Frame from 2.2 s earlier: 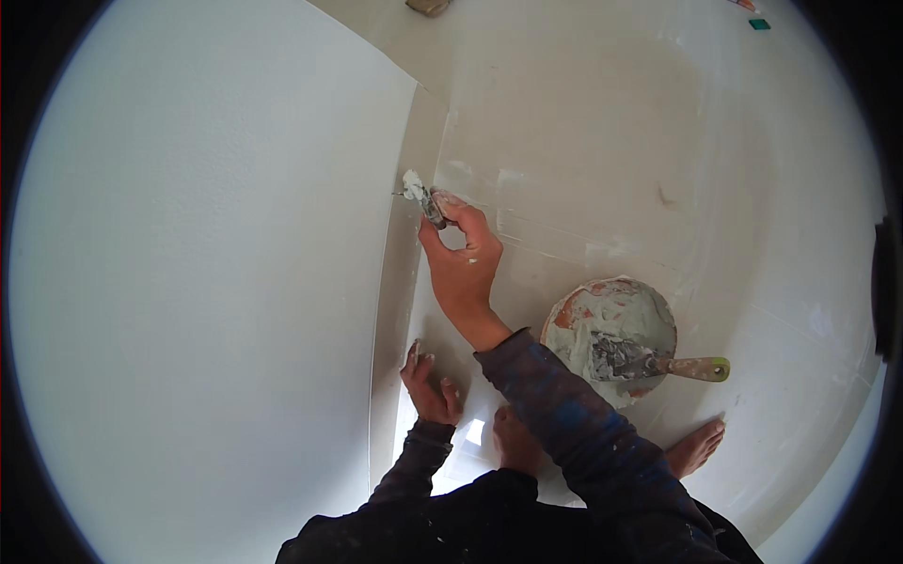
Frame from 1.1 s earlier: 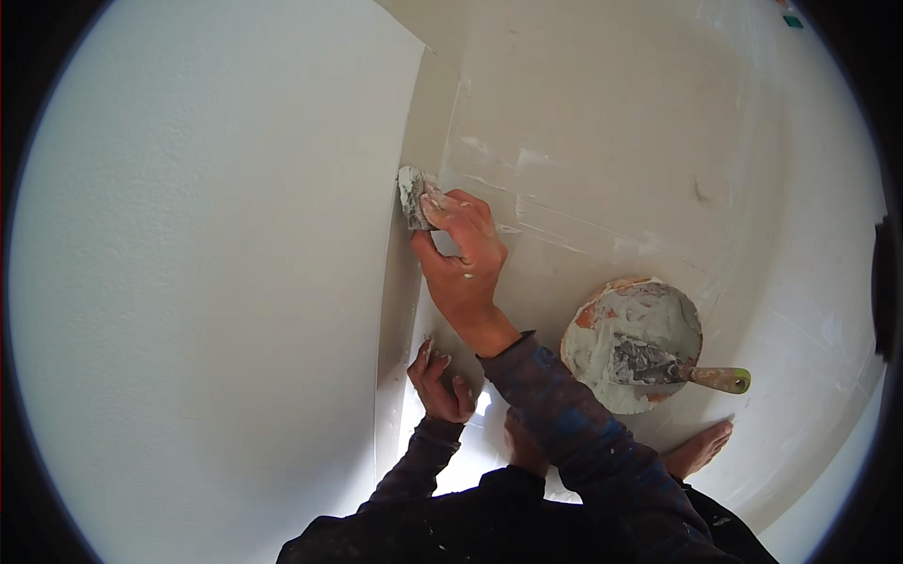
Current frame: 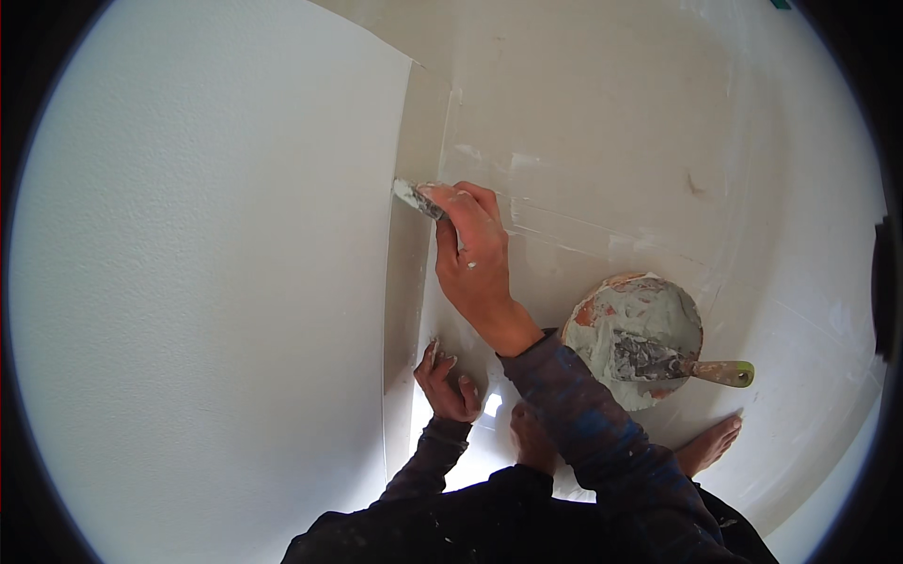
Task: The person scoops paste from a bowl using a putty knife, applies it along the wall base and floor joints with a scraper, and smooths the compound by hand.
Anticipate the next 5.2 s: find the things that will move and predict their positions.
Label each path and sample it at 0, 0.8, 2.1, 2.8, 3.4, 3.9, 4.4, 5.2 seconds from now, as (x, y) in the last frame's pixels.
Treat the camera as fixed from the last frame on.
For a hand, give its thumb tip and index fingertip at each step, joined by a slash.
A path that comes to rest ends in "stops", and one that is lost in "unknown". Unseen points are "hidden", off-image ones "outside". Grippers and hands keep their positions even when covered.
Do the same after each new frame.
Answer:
small paste-covered metal scraper: (419, 200) (454, 201) (424, 225) (419, 181) (416, 215) (423, 199) (438, 234) (493, 312)
left hand: (466, 375)/(449, 357) (465, 376)/(446, 355) (464, 371)/(447, 353) (463, 370)/(447, 352) (464, 369)/(446, 350) (465, 371)/(437, 343) (467, 367)/(444, 345) (439, 382)/(415, 319)
right hand: (448, 221)/(428, 197) (446, 228)/(450, 201) (452, 237)/(444, 209) (449, 201)/(437, 171) (448, 226)/(436, 199) (433, 214)/(434, 194) (445, 238)/(448, 215) (509, 309)/(505, 291)

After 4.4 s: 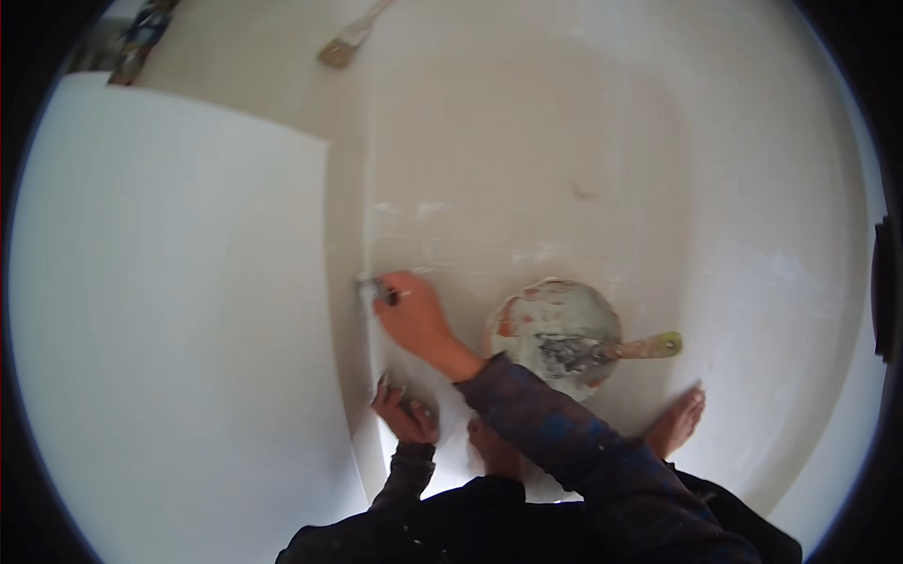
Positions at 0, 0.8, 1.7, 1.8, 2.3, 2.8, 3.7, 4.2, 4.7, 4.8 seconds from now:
small paste-covered metal scraper: (372, 292) (420, 348) (597, 252) (573, 227) (349, 226) (357, 266) (368, 299) (343, 256) (341, 274) (346, 280)
orange bowl of paste with putty knife: (555, 340) (555, 340) (547, 336) (547, 337) (533, 227) (545, 218) stops
left hand: (419, 402)/(397, 387) (385, 410)/(361, 363) (494, 360)/(486, 342) (495, 359)/(486, 343) (485, 289)/(477, 267) (476, 289)/(466, 273) (472, 291)/(466, 277) (463, 282)/(466, 280) (480, 287)/(471, 272) (482, 286)/(472, 272)
right hand: (379, 295)/(379, 275) (432, 343)/(428, 330) (606, 251)/(590, 248) (582, 229)/(570, 230) (359, 238)/(363, 235) (365, 279)/(364, 258) (372, 309)/(366, 289) (353, 261)/(347, 246) (356, 289)/(340, 264) (361, 296)/(346, 270)

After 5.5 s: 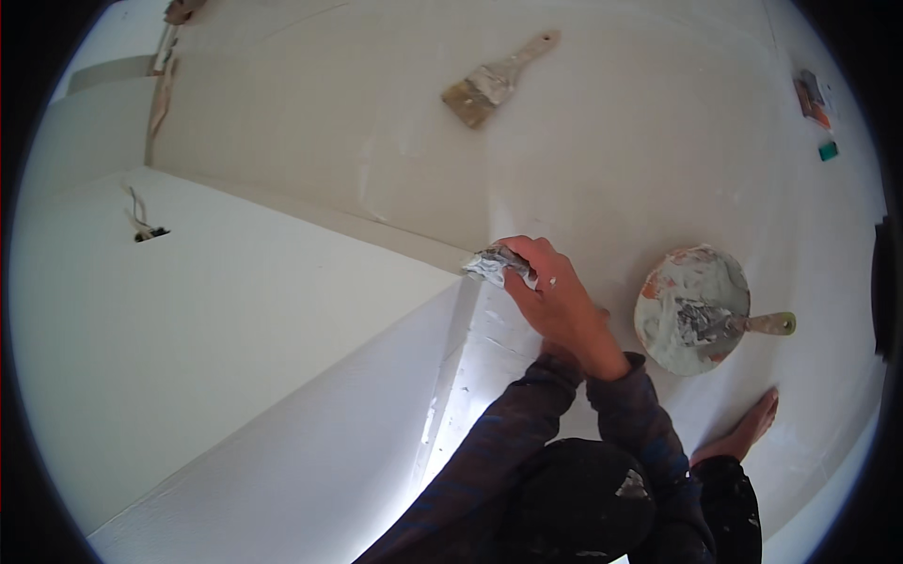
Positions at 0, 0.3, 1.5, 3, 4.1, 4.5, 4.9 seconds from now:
small paste-covered metal scraper: (494, 265) (492, 271) (502, 276) (493, 252) (515, 232) (510, 260) (587, 249)
left hand: (604, 333)/(597, 317) (602, 329)/(602, 318) (603, 328)/(604, 314) (604, 326)/(605, 313) (608, 326)/(602, 309) (619, 329)/(611, 299) (605, 324)/(605, 306)
right hand: (509, 275)/(502, 249) (501, 290)/(505, 261) (503, 297)/(511, 278) (507, 263)/(505, 239) (524, 247)/(520, 221) (523, 263)/(512, 245) (610, 257)/(605, 228)

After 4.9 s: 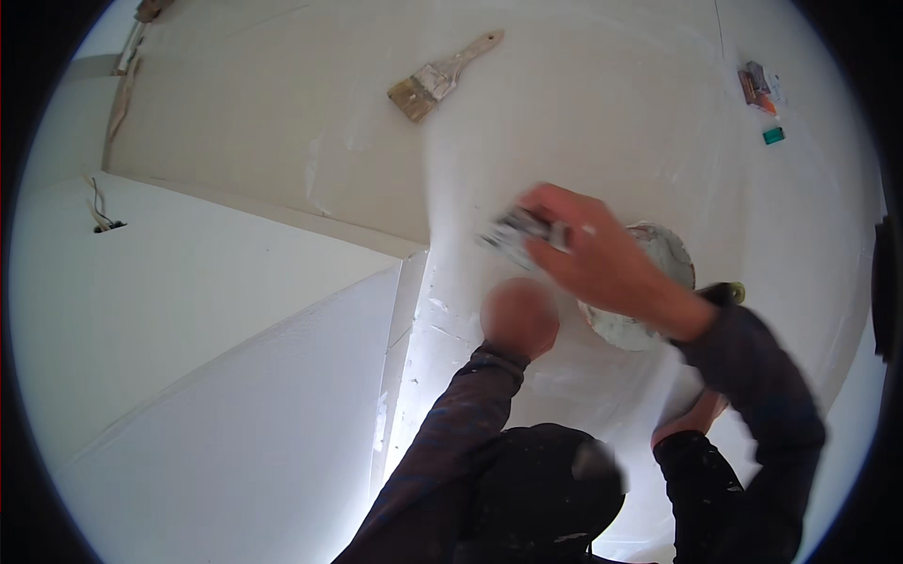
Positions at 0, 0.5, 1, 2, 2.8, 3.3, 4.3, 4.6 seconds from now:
small paste-covered metal scraper: (516, 235) (794, 260) (802, 176) (488, 50) (465, 104) (443, 52) (465, 58) (464, 57)
orange bowl of paste with putty knife: (638, 285) (638, 285) (590, 210) (451, 35) stops
left hand: (545, 314)/(544, 296) (549, 308)/(541, 294) (517, 230)/(529, 241) (451, 81)/(417, 71) (477, 106)/(436, 135) (393, 204)/(352, 203) (420, 239)/(382, 229) (375, 235)/(342, 229)
right hand: (539, 242)/(534, 215) (806, 265)/(802, 239) (809, 177)/(800, 156) (497, 30)/(491, 35) (471, 82)/(458, 93) (451, 38)/(443, 43) (470, 43)/(461, 51) (471, 42)/(458, 48)

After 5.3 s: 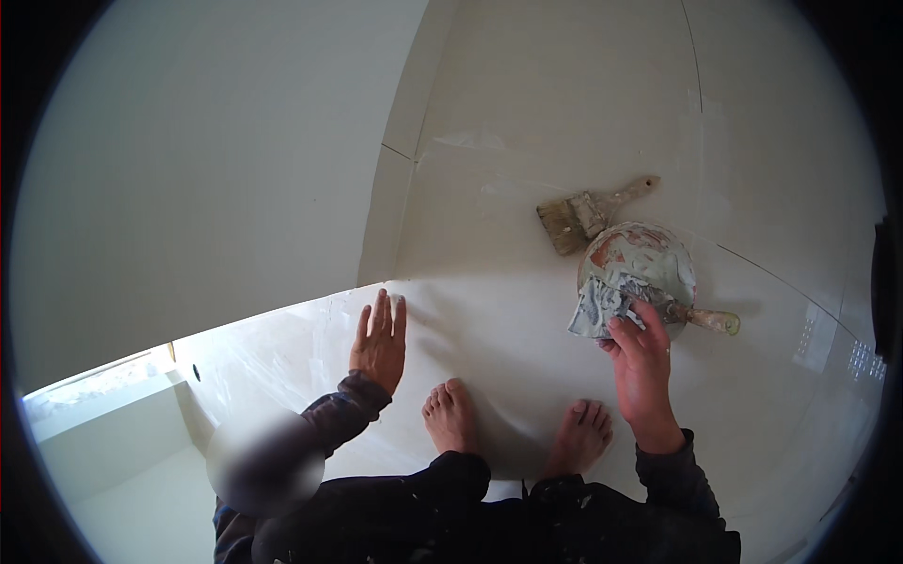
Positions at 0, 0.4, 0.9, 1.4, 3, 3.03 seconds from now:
small paste-covered metal scraper: (602, 306) (597, 309) (584, 310) (590, 314) (623, 346) (623, 347)
left hand: (395, 333)/(399, 297) (388, 318)/(400, 284) (405, 312)/(363, 291) (436, 320)/(407, 286) (383, 313)/(395, 282) (384, 317)/(396, 286)
right hand: (617, 320)/(620, 300) (611, 319)/(615, 298) (599, 322)/(601, 295) (606, 327)/(611, 300) (636, 362)/(640, 334) (635, 364)/(640, 336)

